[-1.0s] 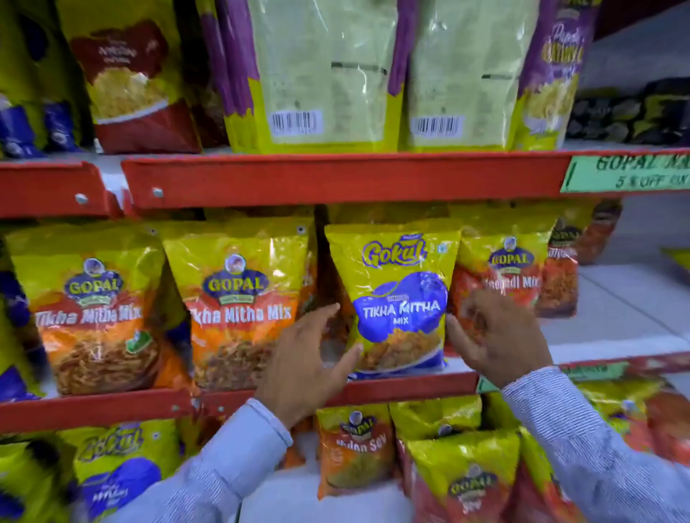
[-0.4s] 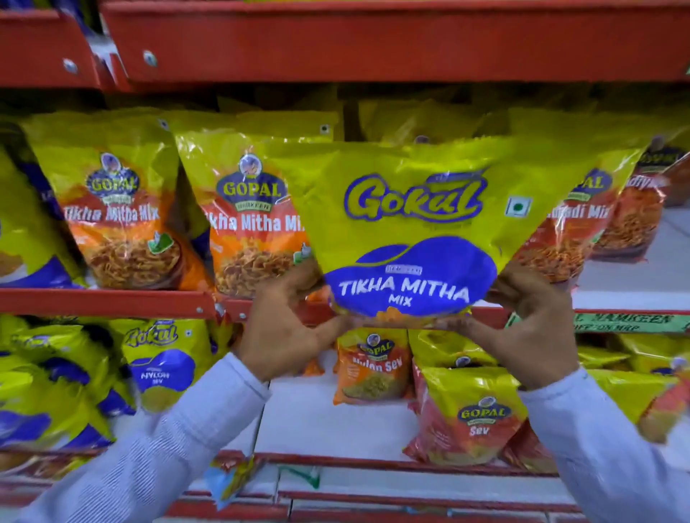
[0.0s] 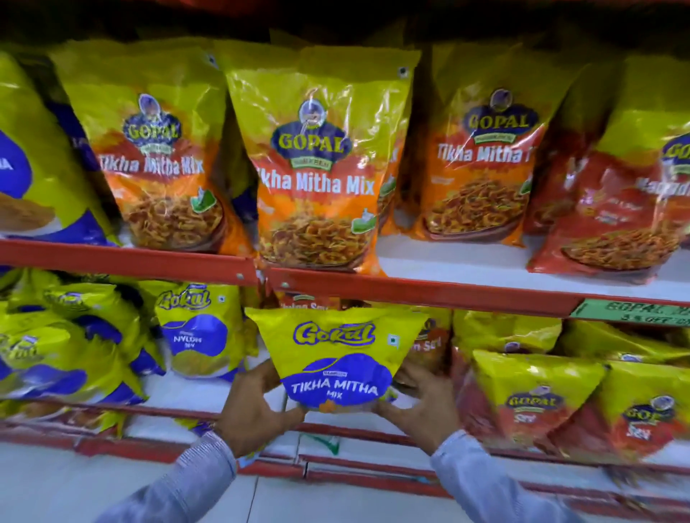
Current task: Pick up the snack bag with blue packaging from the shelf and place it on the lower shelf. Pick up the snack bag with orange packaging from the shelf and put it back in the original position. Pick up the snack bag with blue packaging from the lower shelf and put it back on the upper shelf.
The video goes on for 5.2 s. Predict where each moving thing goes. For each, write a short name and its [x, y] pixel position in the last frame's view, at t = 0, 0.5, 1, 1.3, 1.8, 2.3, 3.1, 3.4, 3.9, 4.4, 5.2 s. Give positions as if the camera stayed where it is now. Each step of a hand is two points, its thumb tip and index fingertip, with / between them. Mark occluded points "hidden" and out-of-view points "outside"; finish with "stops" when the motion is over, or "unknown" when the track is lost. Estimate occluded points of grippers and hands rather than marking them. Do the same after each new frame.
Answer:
yellow and blue Gokul Tikha Mitha Mix bag: [337, 358] [316, 340] [316, 340] [316, 340] [316, 340] [316, 340] [316, 340] [316, 340] [316, 340] [316, 340] [319, 346]
yellow and orange Gopal Tikha Mitha Mix bag: [154, 154] [154, 154] [154, 154] [170, 161] [129, 141] [369, 155] [496, 193] [503, 195] [493, 194] [503, 185] [503, 185]
left hand: [309, 410]/[311, 365] [289, 374]/[272, 339] [164, 253]/[119, 189] [160, 231]/[130, 198] [99, 230]/[75, 177] [319, 270]/[287, 197] [501, 221]/[440, 166] [499, 89]/[496, 56] [486, 89]/[501, 52] [395, 234]/[399, 171] [302, 395]/[296, 352]
right hand: [364, 408]/[375, 368] [337, 380]/[347, 352] [226, 261]/[225, 212] [178, 234]/[211, 208] [157, 252]/[181, 172] [359, 281]/[392, 193] [544, 229]/[568, 184] [638, 75]/[635, 63] [609, 71]/[607, 74] [465, 236]/[494, 168] [347, 389]/[350, 356]

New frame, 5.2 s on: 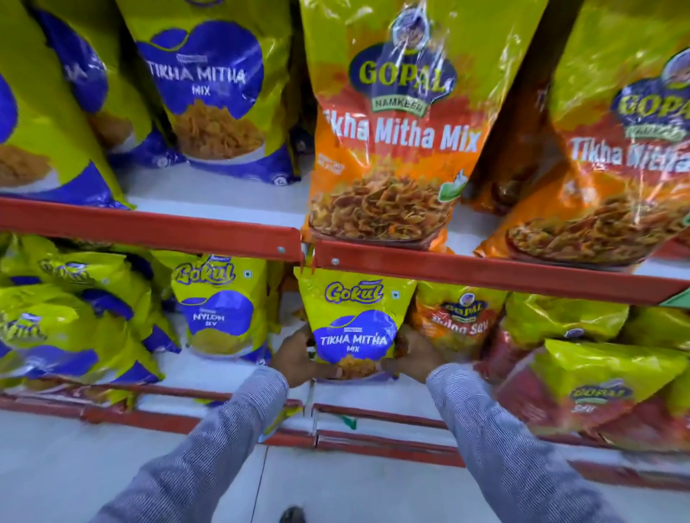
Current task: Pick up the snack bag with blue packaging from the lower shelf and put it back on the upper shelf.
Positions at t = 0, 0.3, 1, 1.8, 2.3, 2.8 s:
yellow and blue Gokul Tikha Mitha Mix bag: [354, 326] [350, 335] [167, 127] [182, 99] [199, 108] [207, 104]
left hand: [340, 379]/[328, 331] [330, 387]/[320, 345] [127, 225]/[125, 176] outside outside [168, 88]/[147, 5]
right hand: [384, 372]/[385, 336] [383, 377]/[386, 331] [207, 211]/[230, 133] [203, 10]/outside outside [234, 79]/outside

